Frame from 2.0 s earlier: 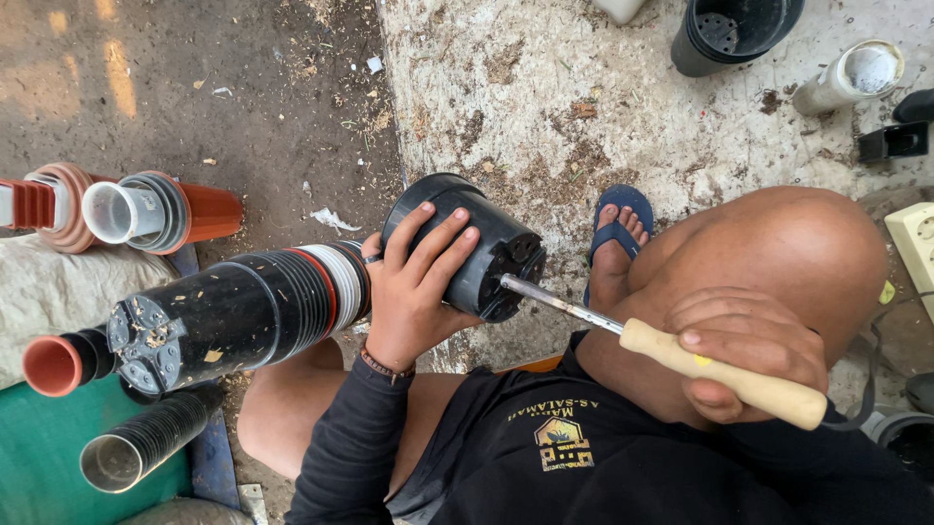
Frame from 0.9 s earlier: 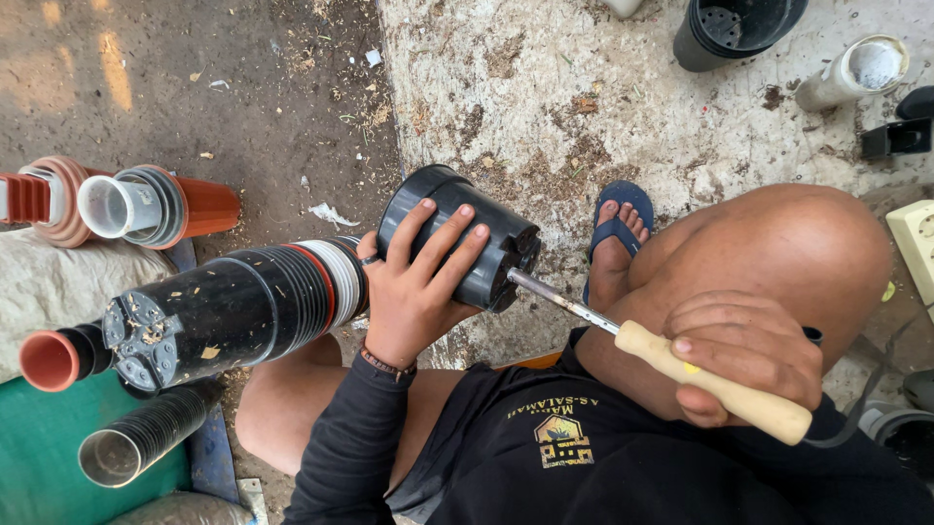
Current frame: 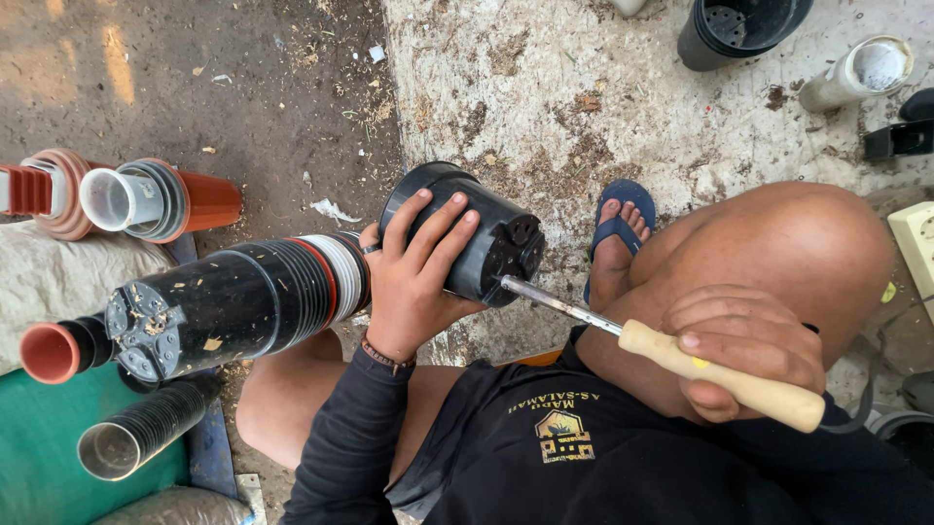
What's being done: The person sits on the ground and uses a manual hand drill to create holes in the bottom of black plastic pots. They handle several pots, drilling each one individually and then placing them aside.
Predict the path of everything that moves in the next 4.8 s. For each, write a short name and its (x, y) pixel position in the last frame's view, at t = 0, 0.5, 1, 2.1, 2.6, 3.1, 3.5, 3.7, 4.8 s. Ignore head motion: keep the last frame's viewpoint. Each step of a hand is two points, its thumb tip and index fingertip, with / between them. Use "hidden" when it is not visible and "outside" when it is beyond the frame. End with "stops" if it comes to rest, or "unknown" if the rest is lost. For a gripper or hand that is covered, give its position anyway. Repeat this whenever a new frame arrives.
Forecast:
black plastic pot: (466, 235) (467, 234) (458, 219) (464, 160) (471, 158) (479, 161) (483, 164) (483, 165) (474, 163)
soldering iron with wooden handle: (663, 349) (648, 349) (663, 326) (712, 296) (692, 302) (695, 304) (700, 307) (693, 308) (714, 306)
left hand: (492, 296)/(474, 216) (497, 296)/(477, 216) (491, 277)/(465, 200) (511, 216)/(447, 135) (524, 216)/(459, 138) (527, 220)/(474, 143) (531, 224)/(479, 147) (531, 225)/(478, 148) (522, 223)/(457, 143)
right hand: (702, 396)/(701, 338) (686, 398)/(689, 335) (703, 369)/(709, 308) (781, 335)/(773, 278) (738, 342)/(739, 292) (741, 339)/(735, 290) (737, 343)/(737, 288) (729, 344)/(734, 295) (755, 344)/(749, 288)

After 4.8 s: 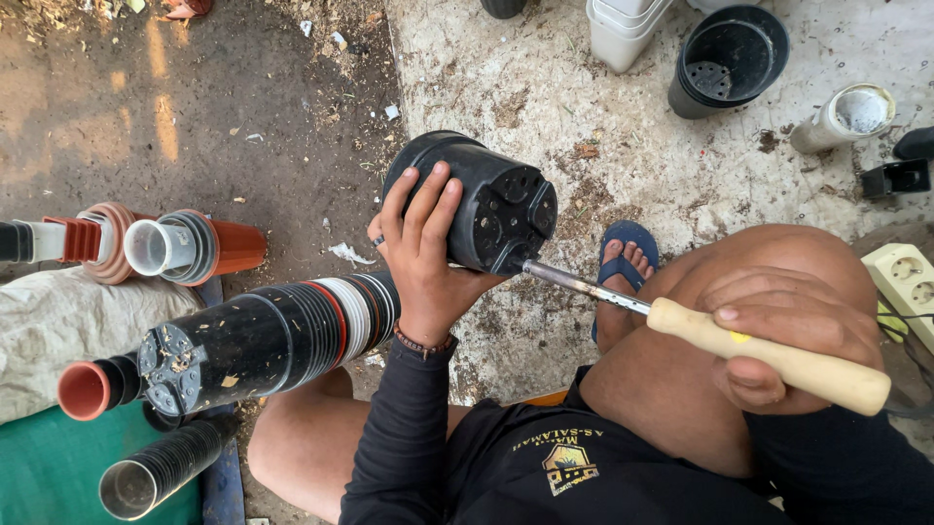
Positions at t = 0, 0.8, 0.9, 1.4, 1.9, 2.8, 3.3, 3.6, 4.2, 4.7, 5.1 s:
soldering iron with wooden handle: (700, 331) (683, 338) (684, 339) (694, 338) (715, 342) (706, 342) (694, 344) (691, 348) (700, 347) (722, 343) (736, 338)
left hand: (522, 256)/(455, 183) (521, 256)/(463, 187) (520, 256)/(461, 188) (524, 256)/(459, 189) (515, 253)/(436, 186) (516, 253)/(441, 189) (517, 252)/(447, 190) (513, 251)/(444, 190) (515, 253)/(445, 193) (509, 251)/(428, 192) (507, 251)/(427, 196)
right hand: (740, 368)/(734, 314) (711, 379)/(713, 326) (714, 381)/(714, 328) (716, 370)/(725, 323) (753, 373)/(756, 324) (733, 374)/(742, 326) (716, 391)/(728, 331) (714, 393)/(727, 333) (724, 387)/(736, 331) (769, 387)/(773, 334) (766, 370)/(784, 319)

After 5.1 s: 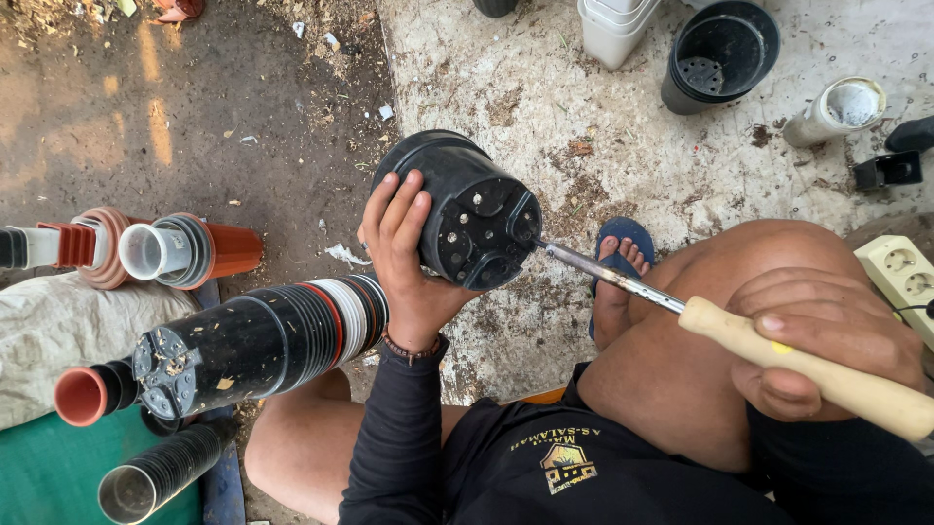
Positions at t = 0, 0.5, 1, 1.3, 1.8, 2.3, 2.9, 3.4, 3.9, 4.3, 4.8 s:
soldering iron with wooden handle: (736, 335) (725, 330) (702, 333) (704, 332) (714, 332) (735, 324) (717, 322) (723, 317) (720, 326) (718, 321) (727, 321)
left hand: (505, 251)/(425, 196) (507, 251)/(433, 198) (511, 255)/(440, 202) (509, 255)/(439, 201) (507, 255)/(436, 203) (508, 256)/(438, 204) (510, 257)/(446, 208) (511, 260)/(452, 212) (507, 256)/(450, 208) stops
right hand: (765, 367)/(783, 316) (746, 366)/(769, 314) (718, 374)/(736, 318) (721, 362)/(737, 312) (736, 361)/(753, 311) (742, 364)/(753, 315) (739, 351)/(753, 313) (757, 349)/(767, 301) (740, 356)/(757, 317) (752, 353)/(766, 310) (765, 353)/(774, 308)

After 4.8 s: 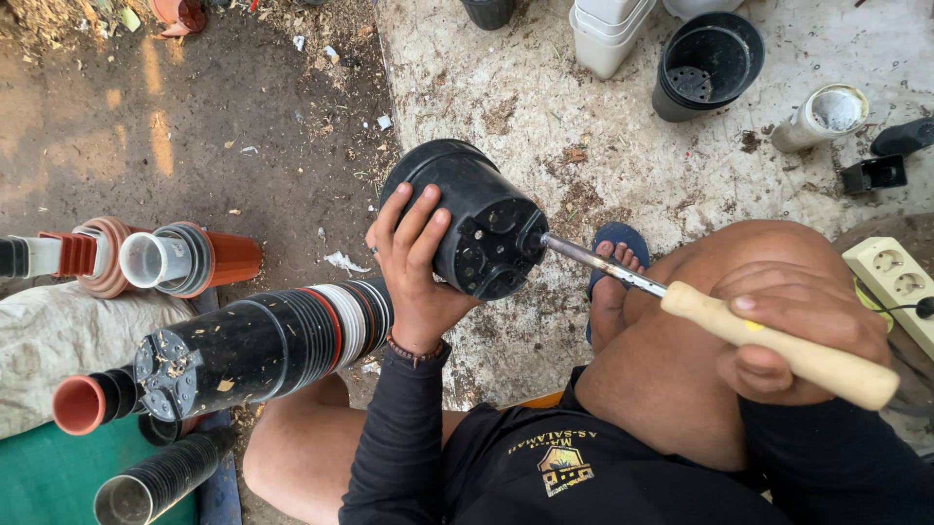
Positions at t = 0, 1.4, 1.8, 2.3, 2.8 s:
soldering iron with wooden handle: (715, 316) (679, 326) (719, 314) (767, 247) (804, 223)
left hand: (505, 256)/(441, 211) (517, 271)/(474, 214) (519, 271)/(455, 206) (513, 274)/(426, 196) (503, 277)/(415, 201)
right hand: (753, 346)/(760, 302) (720, 375)/(726, 312) (799, 369)/(789, 300) (924, 303)/(884, 245) outside/(896, 228)

